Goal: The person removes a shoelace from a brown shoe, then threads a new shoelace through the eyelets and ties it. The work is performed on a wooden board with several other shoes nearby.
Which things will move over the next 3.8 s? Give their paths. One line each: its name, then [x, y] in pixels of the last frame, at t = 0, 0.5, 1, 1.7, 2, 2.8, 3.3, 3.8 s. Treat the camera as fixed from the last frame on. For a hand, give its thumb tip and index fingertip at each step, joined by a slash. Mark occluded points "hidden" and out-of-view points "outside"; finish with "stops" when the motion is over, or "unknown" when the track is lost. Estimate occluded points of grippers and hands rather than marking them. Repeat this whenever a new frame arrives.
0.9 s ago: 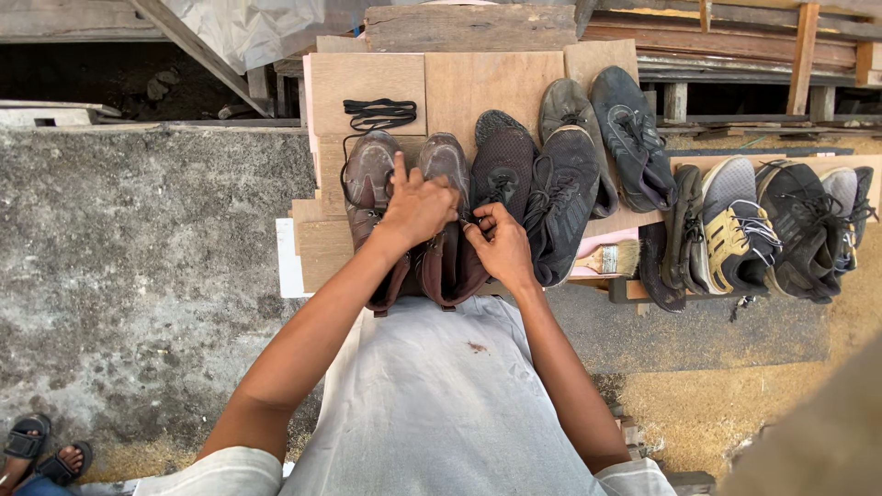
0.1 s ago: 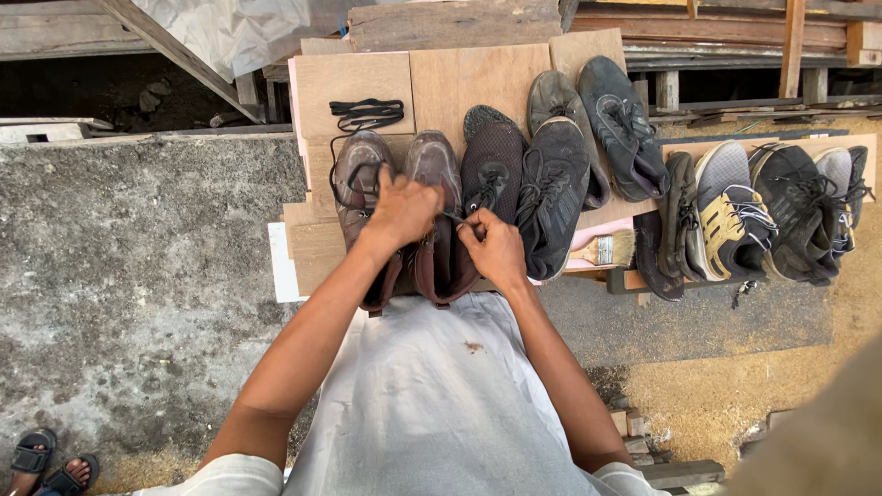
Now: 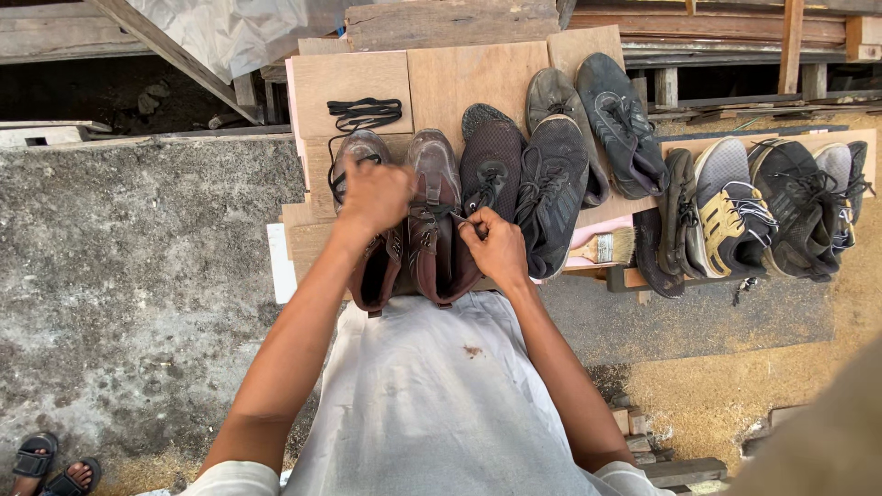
black shoelace: [431, 211] [420, 207] [420, 213] [425, 204] [457, 203] [431, 206] [445, 215] [443, 206]
left hand: [399, 200]/[405, 188] [433, 241]/[416, 220] [419, 235]/[409, 228] [417, 236]/[407, 230] [415, 237]/[406, 232] [415, 236]/[406, 232] [433, 212]/[432, 205] [412, 211]/[417, 209]
right hand: [464, 223]/[471, 225] [448, 226]/[438, 214] [445, 224]/[434, 207] [443, 217]/[442, 200] [493, 190]/[493, 185] [449, 217]/[451, 211] [445, 235]/[455, 205] [469, 223]/[467, 214]

